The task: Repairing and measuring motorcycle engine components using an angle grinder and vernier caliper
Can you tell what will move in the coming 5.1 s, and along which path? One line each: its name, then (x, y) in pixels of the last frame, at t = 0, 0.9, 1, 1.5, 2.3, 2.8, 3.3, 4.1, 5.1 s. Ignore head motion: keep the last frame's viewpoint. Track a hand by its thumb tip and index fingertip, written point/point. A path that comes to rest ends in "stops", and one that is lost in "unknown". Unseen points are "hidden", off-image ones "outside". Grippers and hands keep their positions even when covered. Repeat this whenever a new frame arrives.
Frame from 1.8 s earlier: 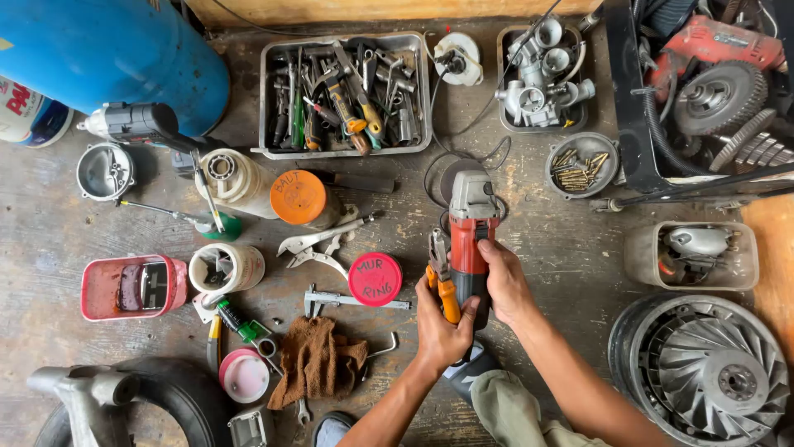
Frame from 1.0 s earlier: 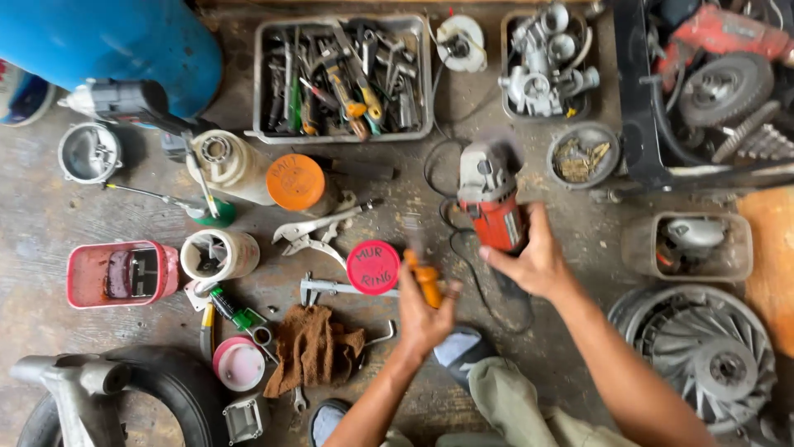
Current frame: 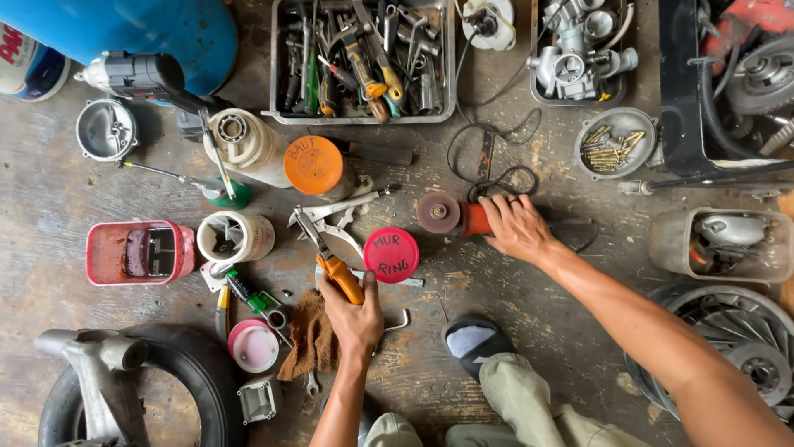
red and black angle grinder: (484, 220) (502, 216) (500, 215) (508, 212) stops
orange-handled pliers: (331, 261) (366, 265) (374, 265) (422, 277) (478, 309) (454, 325) (460, 321) (461, 323) (493, 278)
left hand: (370, 272)/(338, 267) (398, 288)/(367, 275) (405, 292)/(374, 276) (441, 315)/(403, 276) (426, 299)/(420, 267) (411, 290)/(421, 279) (397, 293)/(409, 263) (415, 292)/(422, 277) (498, 297)/(479, 289)
right hand: (490, 234)/(485, 198) (513, 228)/(502, 197) (512, 229)/(501, 193) (464, 308)/(459, 281) (487, 353)/(469, 324) (469, 368)/(457, 353) (474, 361)/(465, 352) (479, 364)/(470, 357) (493, 306)/(500, 293)

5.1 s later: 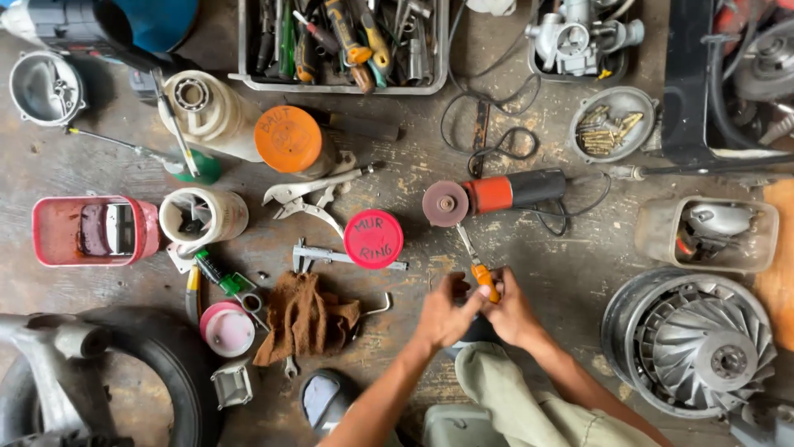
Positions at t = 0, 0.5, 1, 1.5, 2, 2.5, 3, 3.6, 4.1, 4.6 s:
left hand: (486, 291)/(465, 281) (496, 276)/(485, 282) (497, 275)/(483, 284) (493, 273)/(483, 283) (492, 271)/(484, 284) (491, 271)/(486, 280) stops

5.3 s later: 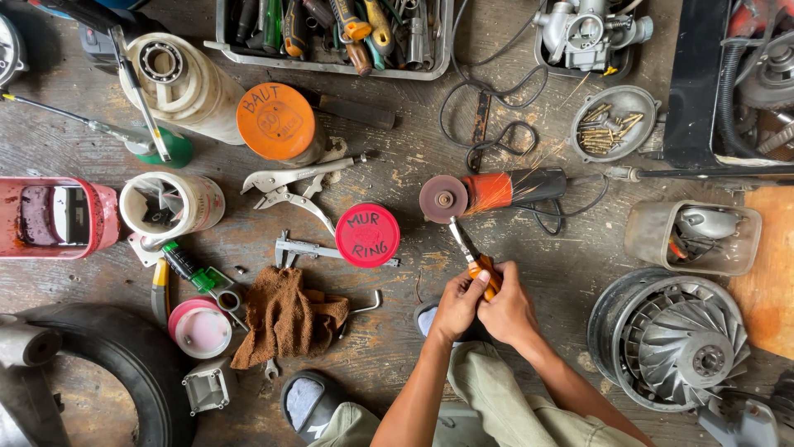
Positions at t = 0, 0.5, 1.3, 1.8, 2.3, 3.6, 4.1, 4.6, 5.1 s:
right hand: (484, 293)/(493, 270) (483, 296)/(492, 272) (487, 297)/(487, 273) (488, 301)/(484, 278) (485, 299)/(482, 279) (485, 300)/(476, 286) (488, 299)/(477, 282) (483, 300)/(479, 277) (484, 299)/(486, 274)

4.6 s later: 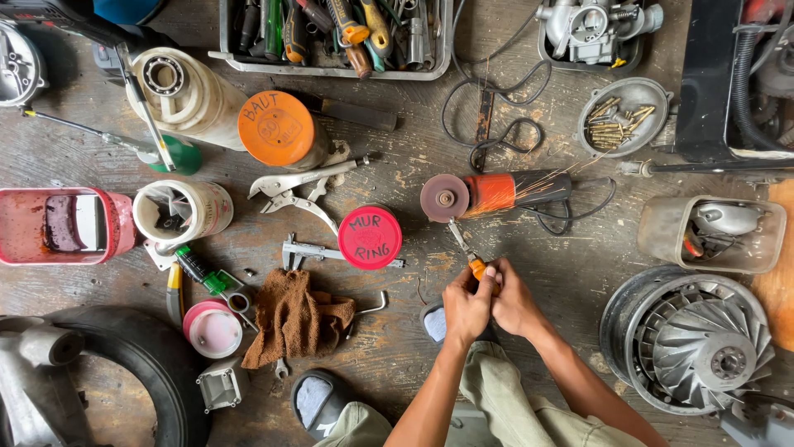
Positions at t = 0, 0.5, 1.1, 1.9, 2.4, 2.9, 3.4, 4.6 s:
orange-handled pliers: (474, 262) (478, 262) (479, 263) (485, 264) (493, 272) (484, 283) (467, 292) (441, 284)
left hand: (492, 269)/(489, 273) (492, 270)/(493, 277) (492, 273)/(499, 285) (496, 267)/(505, 288) (511, 274)/(512, 287) (436, 256)/(465, 249) (445, 289)/(463, 276) (437, 286)/(443, 294)
right hand: (488, 297)/(483, 274) (488, 296)/(490, 271) (491, 298)/(497, 268) (495, 299)/(512, 273) (505, 309)/(512, 284) (501, 326)/(493, 302) (484, 328)/(463, 309) (459, 317)/(438, 306)

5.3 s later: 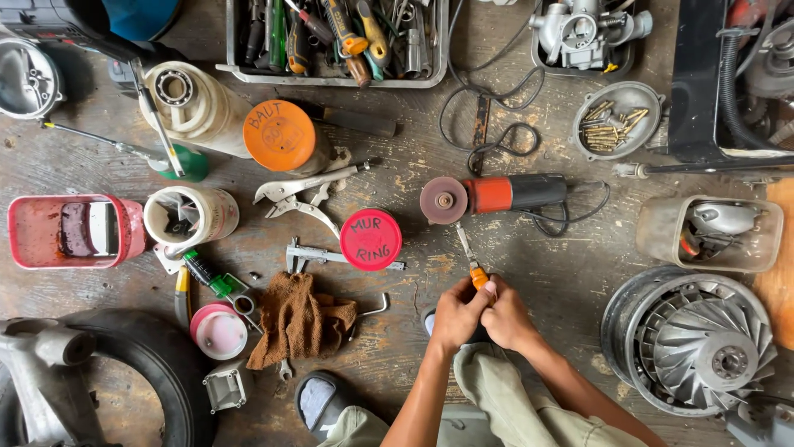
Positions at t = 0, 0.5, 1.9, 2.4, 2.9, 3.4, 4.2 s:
left hand: (495, 285)/(486, 283) (495, 294)/(480, 273) (493, 278)/(481, 274) (488, 275)/(482, 273) stops
right hand: (486, 308)/(479, 293) (477, 305)/(471, 283) (476, 327)/(472, 311) (481, 315)/(481, 306) (477, 311)/(477, 302) (477, 310)/(480, 300) (478, 309)/(486, 298)

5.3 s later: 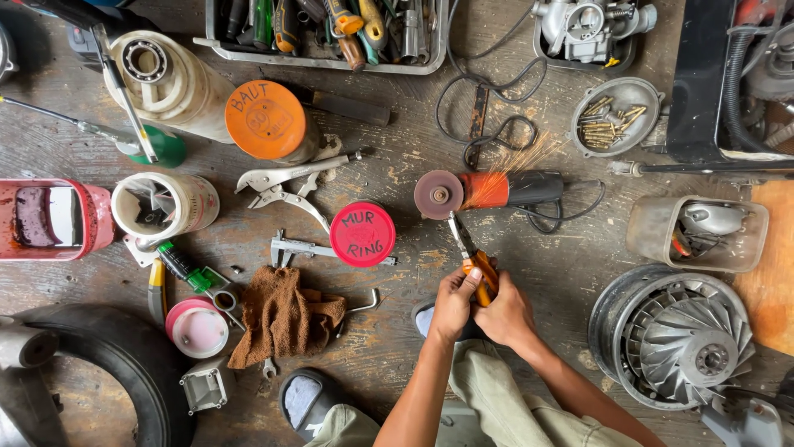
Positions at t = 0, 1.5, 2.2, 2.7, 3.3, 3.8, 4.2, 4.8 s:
left hand: (480, 265)/(488, 272) (505, 269)/(494, 278) (495, 271)/(491, 284) stops
right hand: (478, 304)/(488, 288) (484, 308)/(472, 289) (505, 276)/(480, 292) (498, 271)/(473, 294) (499, 269)/(470, 294) (499, 269)/(468, 291) (498, 269)/(467, 285) (497, 269)/(467, 292)

